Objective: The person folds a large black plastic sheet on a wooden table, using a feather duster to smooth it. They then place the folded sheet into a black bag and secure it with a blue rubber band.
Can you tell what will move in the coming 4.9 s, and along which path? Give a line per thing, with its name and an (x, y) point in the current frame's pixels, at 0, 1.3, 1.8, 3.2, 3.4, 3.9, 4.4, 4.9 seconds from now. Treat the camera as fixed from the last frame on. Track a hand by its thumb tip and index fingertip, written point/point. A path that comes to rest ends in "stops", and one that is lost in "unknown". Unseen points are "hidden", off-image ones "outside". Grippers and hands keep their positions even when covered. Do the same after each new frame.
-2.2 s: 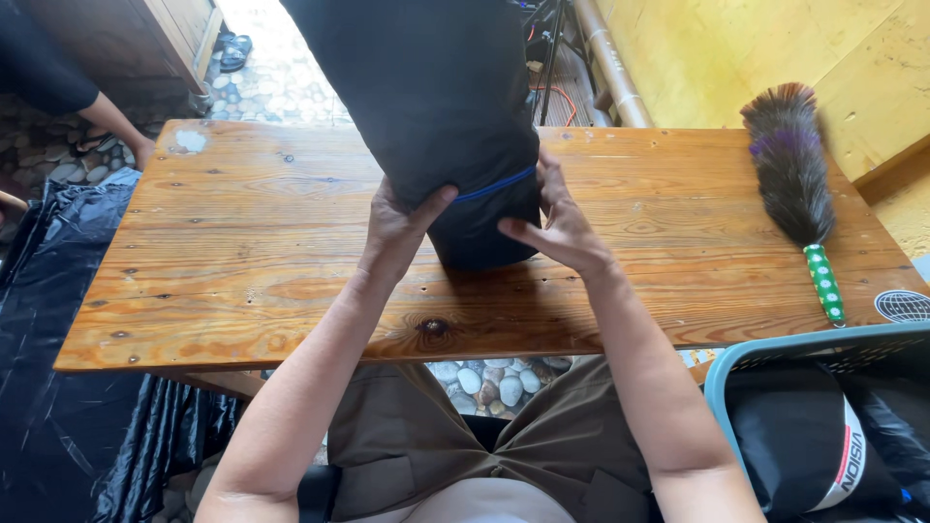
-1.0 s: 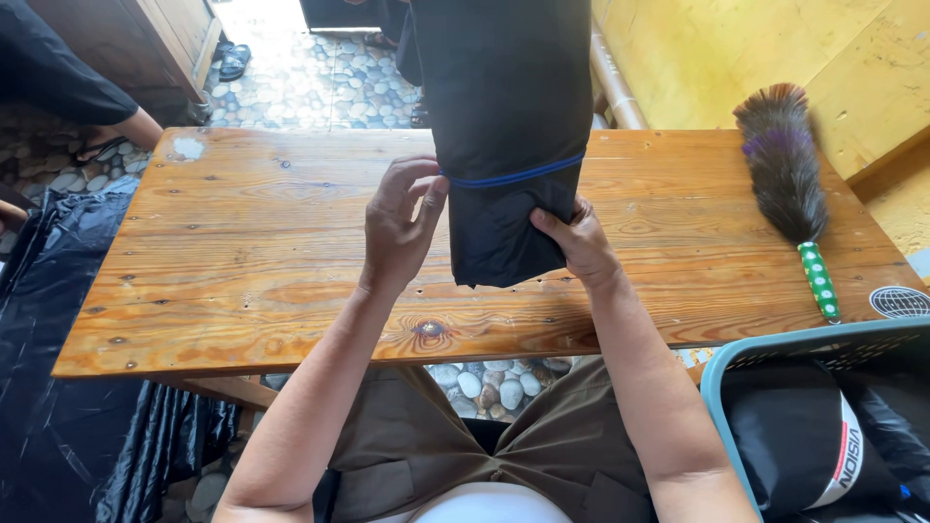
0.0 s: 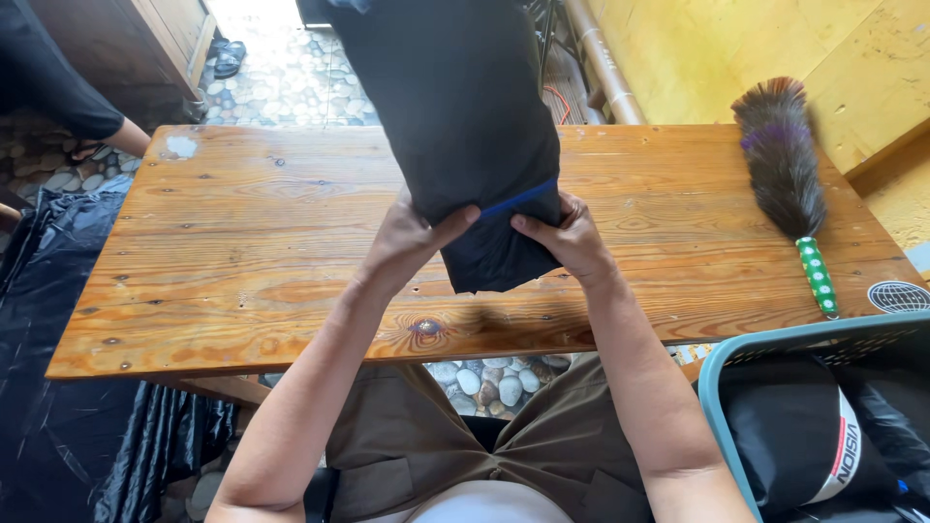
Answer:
black pouch with blue zipper: (453, 94) (444, 130) (455, 143) (521, 213) (509, 244) (504, 246) (507, 248) (509, 235)
folded black plastic sheet: (497, 251) (472, 258) hidden hidden hidden hidden hidden hidden
left hand: (470, 220)/(456, 186) (461, 233)/(446, 206) (470, 238)/(461, 222) (488, 222)/(465, 170) (506, 209)/(504, 169) (486, 203)/(478, 198) (485, 200)/(477, 209) (481, 198)/(471, 209)
right hand: (509, 219)/(519, 206) (493, 231)/(505, 218) (500, 231)/(507, 214) (549, 177)/(529, 156) (533, 199)/(513, 182) (518, 212)/(519, 193) (528, 217)/(526, 210) (561, 218)/(566, 184)

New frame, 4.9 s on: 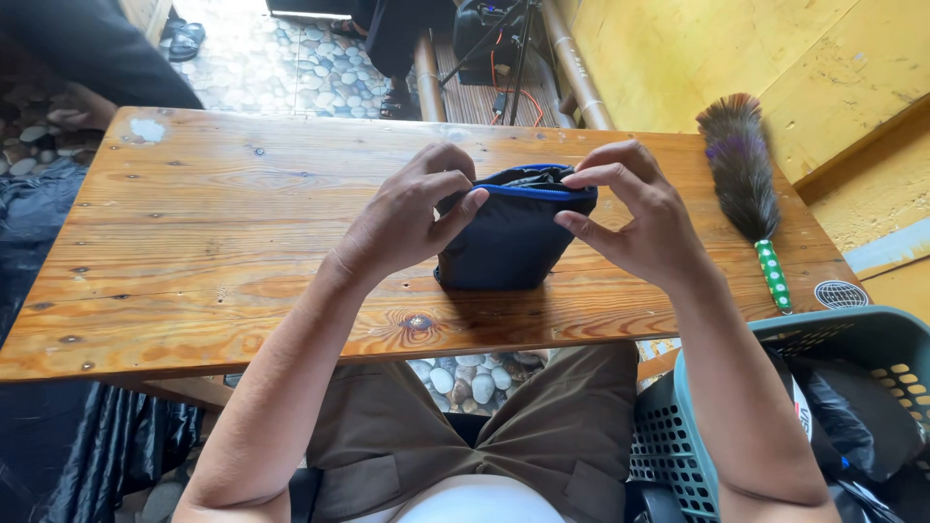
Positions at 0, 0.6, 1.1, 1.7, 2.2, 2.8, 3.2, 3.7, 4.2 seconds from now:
black pouch with blue zipper: (509, 232) (505, 236) (500, 238) (501, 238) (501, 237) (501, 236) (498, 237) (498, 239) (490, 238)
left hand: (483, 195)/(470, 207) (485, 198)/(471, 206) (486, 199)/(493, 188) (486, 201)/(477, 202) (485, 201)/(481, 202) (481, 203)/(483, 178) (474, 209)/(465, 187) (474, 210)/(467, 196) (466, 200)/(460, 177)
right hand: (558, 217)/(565, 185) (540, 211)/(554, 213) (535, 208)/(530, 203) (535, 206)/(538, 224) (536, 213)/(536, 210) (534, 202)/(529, 190) (535, 204)/(531, 192) (517, 207)/(508, 174) (494, 200)/(488, 190)

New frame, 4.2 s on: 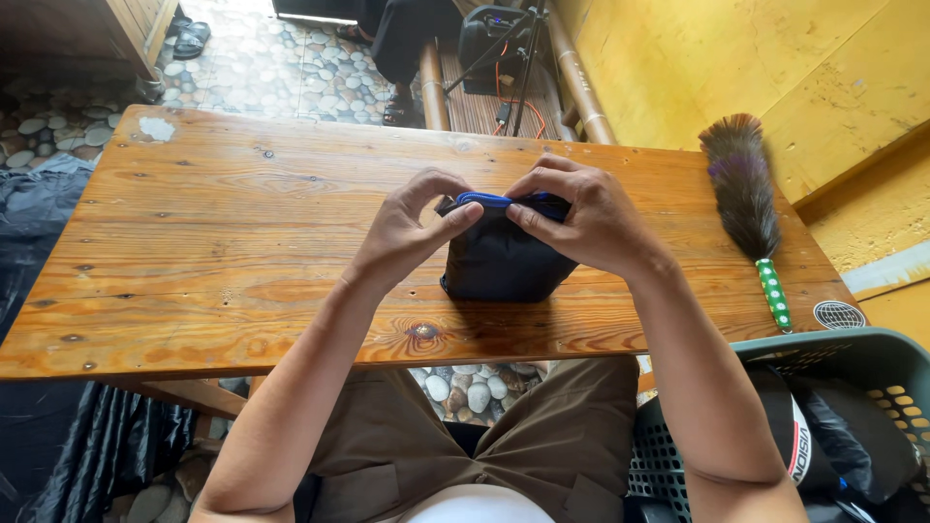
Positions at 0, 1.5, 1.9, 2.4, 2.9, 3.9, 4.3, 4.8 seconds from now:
black pouch with blue zipper: (504, 250) (528, 255) (518, 226) (521, 212) (529, 253) stops
left hand: (483, 212)/(476, 188) (500, 249)/(490, 241) (542, 272)/(527, 268) (552, 254)/(538, 210) (517, 224)/(526, 187) (517, 211)/(504, 209) (517, 200)/(502, 207) (519, 213)/(525, 191)
right hand: (510, 212)/(504, 202) (563, 226)/(560, 167) (552, 211)/(574, 176) (550, 223)/(554, 164) (556, 235)/(532, 184) (551, 225)/(547, 205) (542, 214)/(542, 210) (542, 209)/(541, 212)

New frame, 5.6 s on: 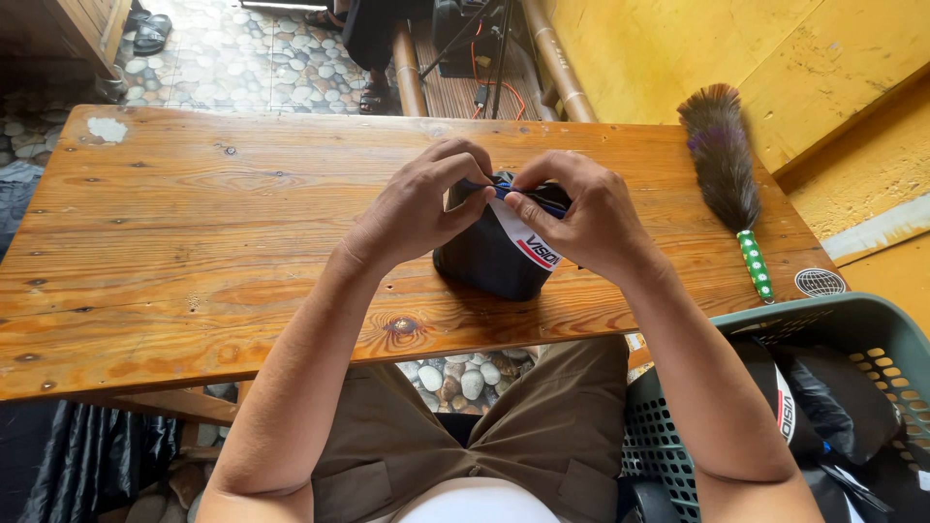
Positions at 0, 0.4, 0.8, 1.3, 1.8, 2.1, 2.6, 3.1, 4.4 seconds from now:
left hand: (490, 192)/(482, 189) (489, 192)/(488, 179) (494, 199)/(500, 177) (496, 195)/(486, 187) (492, 191)/(491, 163) (492, 186)/(490, 170) (489, 190)/(481, 176) (487, 184)/(476, 131) (463, 167)/(462, 160)
right hand: (514, 196)/(511, 182) (514, 191)/(507, 182) (511, 204)/(512, 200) (505, 200)/(509, 180) (506, 189)/(508, 190) (504, 191)/(505, 188) (466, 175)/(464, 168) (450, 176)/(446, 178) (474, 149)/(463, 140)

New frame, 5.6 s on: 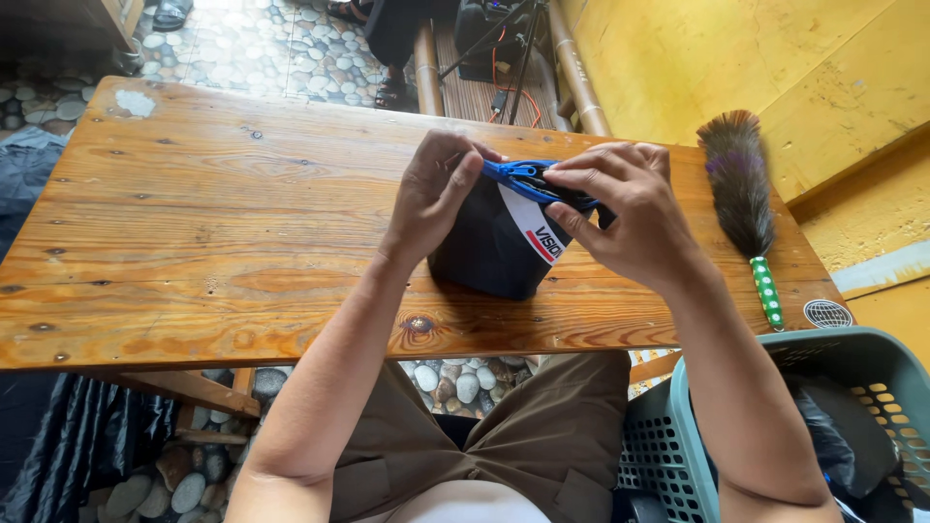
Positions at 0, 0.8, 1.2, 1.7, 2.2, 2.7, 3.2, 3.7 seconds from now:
left hand: (480, 159)/(478, 151) (517, 219)/(518, 184) (515, 214)/(516, 184) (516, 216)/(517, 185) (517, 215)/(515, 192) (512, 211)/(513, 196) (507, 211)/(512, 192) (500, 212)/(509, 193)
right hand: (548, 211)/(546, 179) (543, 220)/(535, 206) (541, 219)/(536, 196) (531, 222)/(532, 210) (542, 229)/(539, 221) (546, 215)/(549, 212) (544, 210)/(541, 197) (538, 208)/(533, 194)

